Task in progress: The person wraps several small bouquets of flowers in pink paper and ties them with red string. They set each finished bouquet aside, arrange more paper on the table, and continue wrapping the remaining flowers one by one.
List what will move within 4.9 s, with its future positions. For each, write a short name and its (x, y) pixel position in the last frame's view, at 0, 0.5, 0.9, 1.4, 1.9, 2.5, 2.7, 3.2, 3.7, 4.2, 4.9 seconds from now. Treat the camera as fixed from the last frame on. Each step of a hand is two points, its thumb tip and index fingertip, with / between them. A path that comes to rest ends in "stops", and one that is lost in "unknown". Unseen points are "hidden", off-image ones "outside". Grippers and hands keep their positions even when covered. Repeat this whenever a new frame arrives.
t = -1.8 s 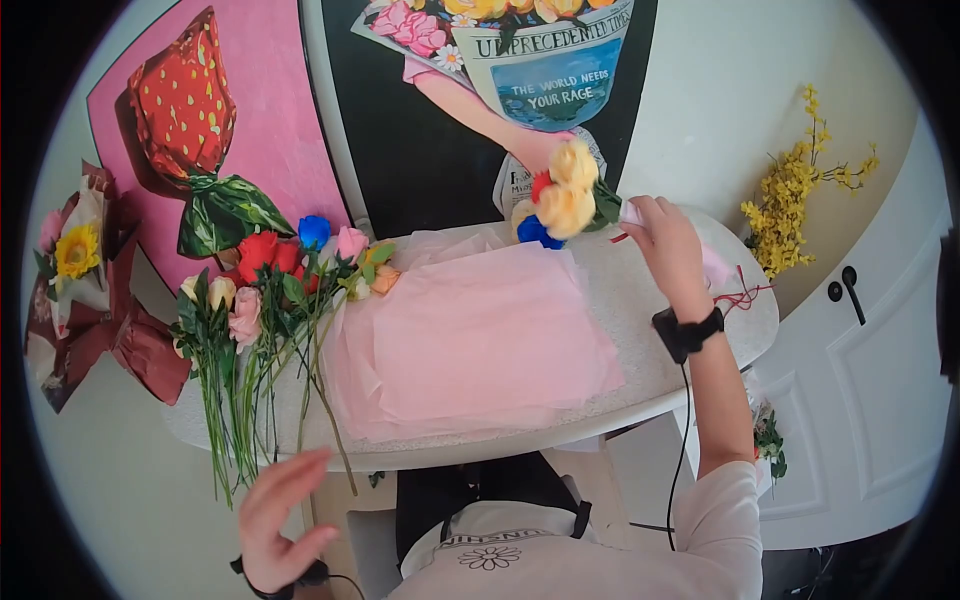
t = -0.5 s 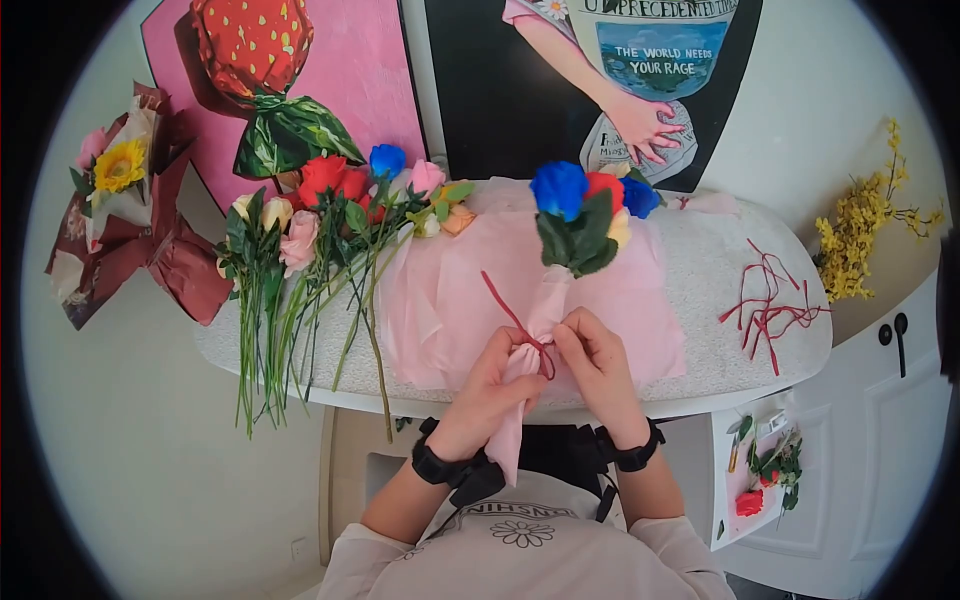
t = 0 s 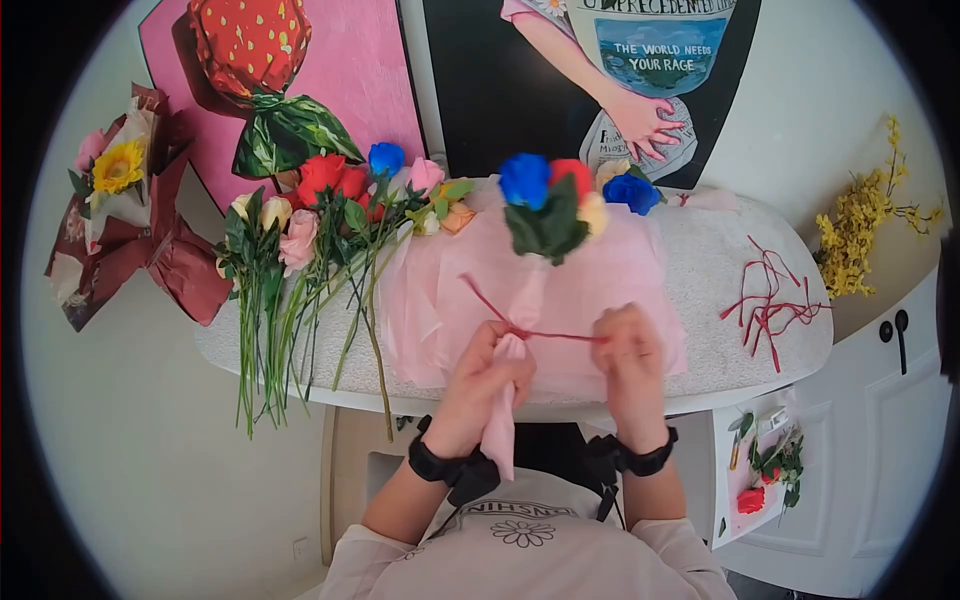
bunch of red, blue and cream roses: (549, 210) (587, 211) (557, 190) (572, 196) (592, 193) (550, 179) (538, 183) (540, 188) (561, 210) (573, 198) (533, 184)
pink wrapping sheet: (511, 360) (529, 362) (530, 353) (532, 349) (548, 376) (531, 366) (521, 367) (524, 361) (536, 369) (539, 362) (525, 341)
red string: (533, 333) (548, 325) (536, 325) (540, 333) (566, 338) (576, 329) (592, 318) (553, 335) (552, 356) (552, 343) (541, 319)
left hand: (528, 366)/(524, 339) (546, 350)/(542, 335) (526, 340)/(545, 327) (548, 368)/(541, 322) (558, 370)/(571, 341) (521, 369)/(546, 387) (511, 374)/(525, 405) (518, 352)/(549, 371) (531, 361)/(555, 397) (547, 357)/(548, 350) (532, 328)/(543, 319)
right hand: (605, 326)/(597, 345) (576, 352)/(576, 331) (551, 349)/(567, 318) (550, 340)/(567, 333) (581, 327)/(596, 319) (600, 318)/(617, 318) (666, 282)/(680, 289) (560, 360)/(564, 343) (565, 363)/(570, 354) (556, 359)/(569, 354) (561, 340)/(573, 299)

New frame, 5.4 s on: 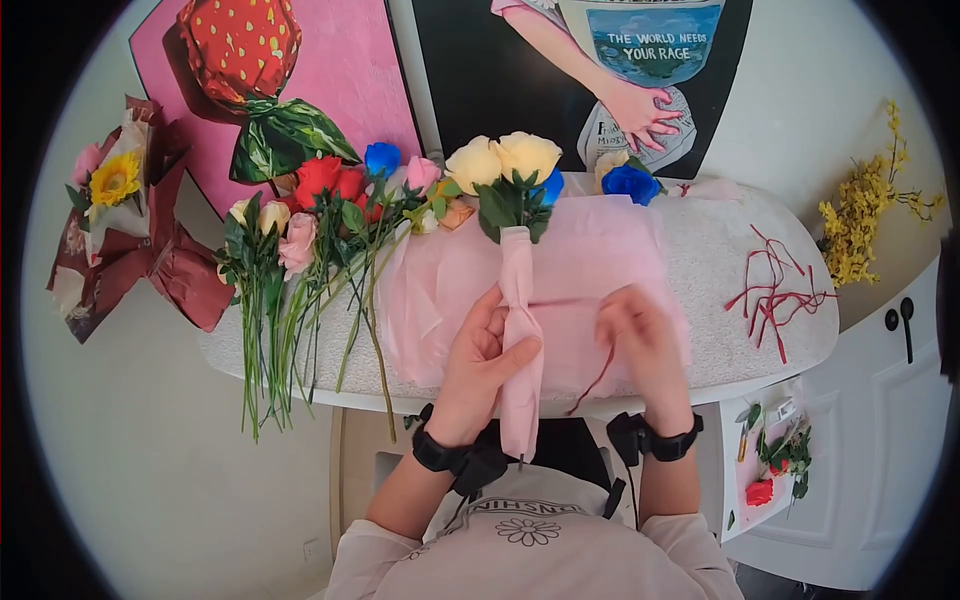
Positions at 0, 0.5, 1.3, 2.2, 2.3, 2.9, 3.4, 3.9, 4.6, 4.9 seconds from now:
bunch of red, blue and cream roses: (507, 187) (582, 209) (499, 179) (490, 187) (500, 190) (493, 205) (510, 194) (482, 196) (517, 205) (512, 205)
pink wrapping sheet: (519, 342) (552, 325) (542, 332) (524, 349) (526, 352) (539, 346) (551, 356) (562, 355) (631, 336) (666, 319)
red string: (605, 322) (558, 378) (550, 364) (547, 376) (548, 375) (590, 401) (594, 379) (604, 393) (726, 384) (767, 394)
left hand: (536, 342)/(514, 284) (549, 359)/(544, 306) (538, 328)/(538, 308) (527, 337)/(527, 298) (533, 338)/(531, 311) (535, 349)/(536, 309) (543, 340)/(539, 284) (541, 320)/(538, 286) (520, 335)/(527, 295) (519, 322)/(521, 288)
right hand: (599, 315)/(593, 303) (553, 338)/(566, 301) (552, 357)/(557, 326) (541, 354)/(551, 333) (540, 359)/(546, 337) (553, 331)/(555, 328) (570, 317)/(574, 313) (603, 312)/(600, 309) (729, 283)/(720, 285) (787, 291)/(786, 264)

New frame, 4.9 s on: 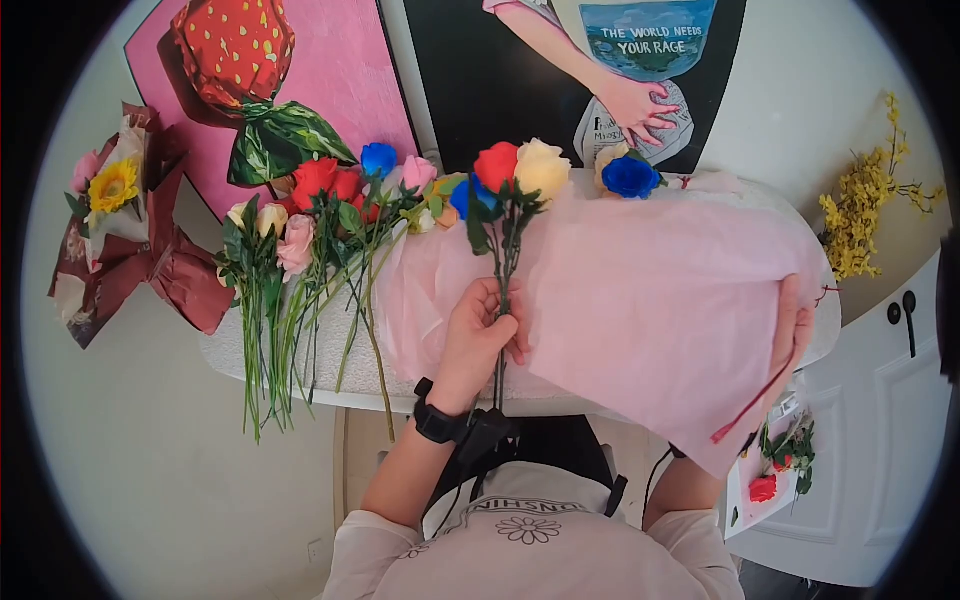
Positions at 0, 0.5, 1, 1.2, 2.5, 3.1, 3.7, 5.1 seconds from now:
bunch of red, blue and cream roses: (507, 202) (350, 174) (283, 203) (300, 212) (309, 210) stops
pink wrapping sheet: (663, 315) (636, 309) (544, 288) (545, 292) stops
red string: (768, 390) (764, 360) (631, 318) (602, 269) hidden hidden hidden hidden
bunch of blue, yellow and blush flowers: (630, 174) (630, 174) (630, 174) (630, 174) (630, 174) (629, 175) (661, 63) (656, 245)
sheer pale pink wrapping sheet: (703, 181) (703, 181) (703, 181) (703, 181) (703, 181) (699, 194) (725, 251) (571, 344)
red string: (686, 180) (686, 180) (686, 180) (686, 180) (686, 180) (690, 194) (690, 239) (558, 352)
left hand: (516, 320)/(517, 286) (400, 316)/(397, 282) (300, 289)/(291, 262) (308, 305)/(291, 258) (384, 478)/(382, 430) (482, 417)/(495, 393) (568, 409)/(582, 356) (562, 380)/(539, 326)
right hand: (787, 285)/(785, 258) (755, 293)/(745, 263) (623, 239)/(622, 231) (615, 247)/(621, 230) (720, 214)/(715, 175) (699, 196)/(696, 183) (692, 255)/(678, 247) (584, 325)/(566, 317)

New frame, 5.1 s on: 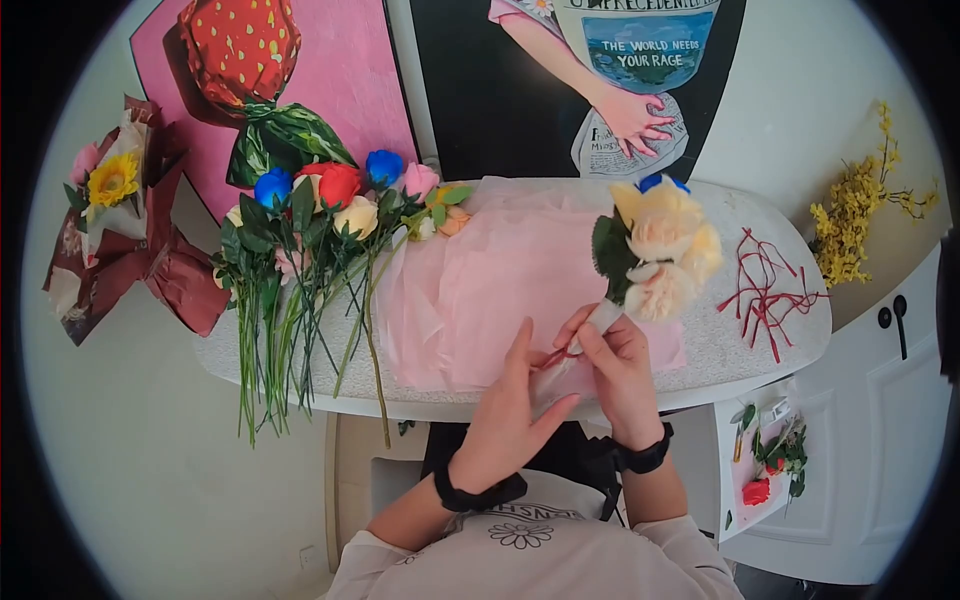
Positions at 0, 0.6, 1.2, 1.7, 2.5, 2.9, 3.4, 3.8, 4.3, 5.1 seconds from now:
bunch of blue, yellow and blush flowers: (654, 252) (576, 202) (592, 206) (567, 208) (552, 185) (519, 193) (425, 173) (502, 187) (540, 173) (573, 183)
sheer pale pink wrapping sheet: (578, 345) (537, 336) (540, 336) (525, 332) (528, 364) (517, 374) (476, 350) (517, 336) (549, 338) (567, 353)
red string: (559, 355) (534, 340) (537, 339) (528, 343) (552, 342) (561, 348) (727, 269) (764, 217) (755, 251) hidden
left hand: (562, 383)/(541, 330) (534, 373)/(537, 345) (543, 378)/(524, 333) (527, 372)/(513, 327) (530, 369)/(544, 357) (490, 386)/(528, 412) (462, 338)/(497, 349) (528, 337)/(526, 302) (548, 323)/(562, 304) (567, 353)/(567, 347)
right hand: (584, 330)/(567, 322) (537, 375)/(564, 349) (547, 362)/(557, 352) (544, 448)/(553, 446) (574, 336)/(573, 338) (613, 313)/(611, 315) (792, 285)/(780, 276) (827, 216)/(820, 209) (663, 298)/(646, 270) (578, 312)/(571, 323)

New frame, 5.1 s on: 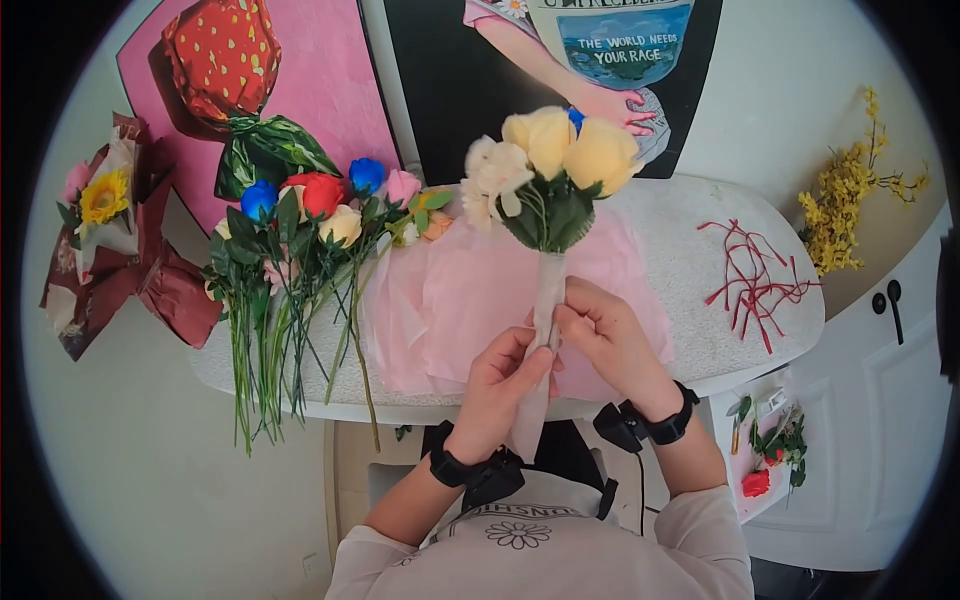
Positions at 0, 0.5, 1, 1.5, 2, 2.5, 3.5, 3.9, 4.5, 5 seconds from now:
bunch of blue, yellow and blush flowers: (549, 183) (571, 169) (491, 165) (536, 205) (545, 179) (568, 161) (465, 195) (438, 211) (482, 180) (579, 201)
sheer pale pink wrapping sheet: (542, 352) (558, 348) (511, 334) (532, 352) (536, 330) (538, 349) (566, 374) (562, 381) (588, 365) (632, 375)
left hand: (548, 353)/(549, 347) (558, 372)/(559, 351) (524, 339)/(507, 323) (537, 366)/(516, 312) (547, 380)/(512, 303) (547, 371)/(539, 323) (520, 382)/(540, 331) (530, 348)/(537, 321) (528, 335)/(535, 318) (530, 341)/(531, 332)
right hand: (557, 311)/(551, 322) (562, 303)/(538, 312) (535, 388)/(545, 304) (548, 354)/(548, 296) (537, 335)/(546, 294) (567, 313)/(563, 309) (610, 330)/(601, 334) (621, 341)/(613, 347) (668, 336)/(663, 344) (734, 325)/(725, 324)

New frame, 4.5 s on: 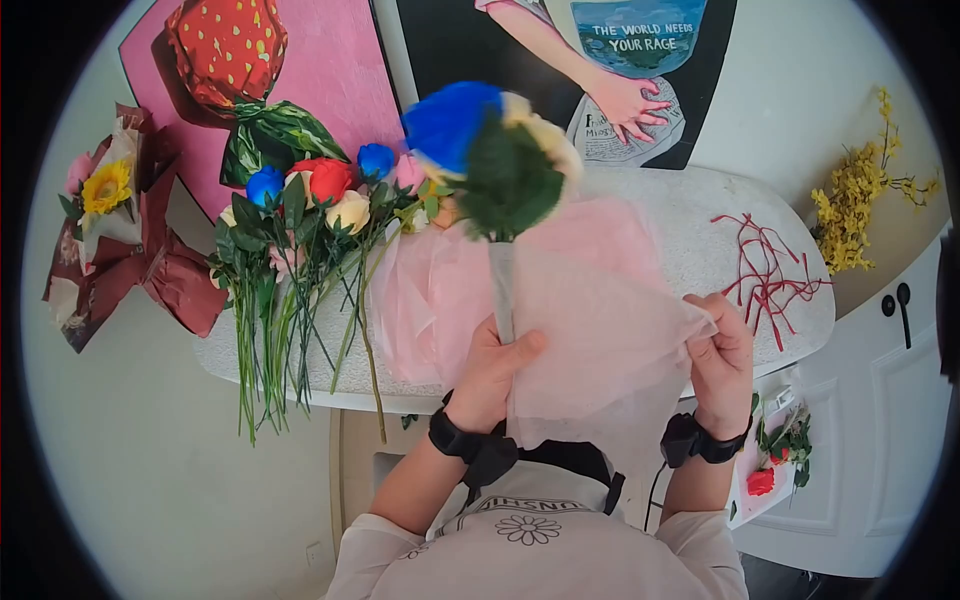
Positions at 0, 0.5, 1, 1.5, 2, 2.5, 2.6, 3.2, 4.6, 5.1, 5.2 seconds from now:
bunch of blue, yellow and blush flowers: (495, 165) (595, 189) (530, 180) (336, 148) (293, 161) (323, 178) stops
sheer pale pink wrapping sheet: (600, 357) (645, 369) (649, 354) (569, 311) (551, 298) (551, 298) (551, 298) (540, 295) (572, 308) (583, 246) (533, 287)
stack of pink wrapping sheets: (458, 288) (458, 288) (458, 288) (458, 288) (458, 288) (458, 288) (458, 288) (458, 288) (499, 305) (527, 271) (500, 299)
left hand: (541, 326)/(548, 308) (542, 331)/(543, 322) (527, 311)/(523, 299) (393, 299)/(392, 295) (337, 343)/(340, 333) (313, 294)/(297, 252) (316, 295)/(299, 253) (553, 440)/(554, 375) (514, 417)/(508, 379) (463, 371)/(445, 331) (435, 374)/(438, 334)
right hand: (685, 330)/(680, 338) (753, 321)/(743, 319) (781, 297)/(765, 282) (653, 220)/(638, 216) (632, 255)/(632, 199) (585, 345)/(555, 294) (575, 348)/(544, 305) (551, 279)/(531, 210) (616, 255)/(601, 247) (645, 239)/(635, 223) (616, 262)/(606, 237)

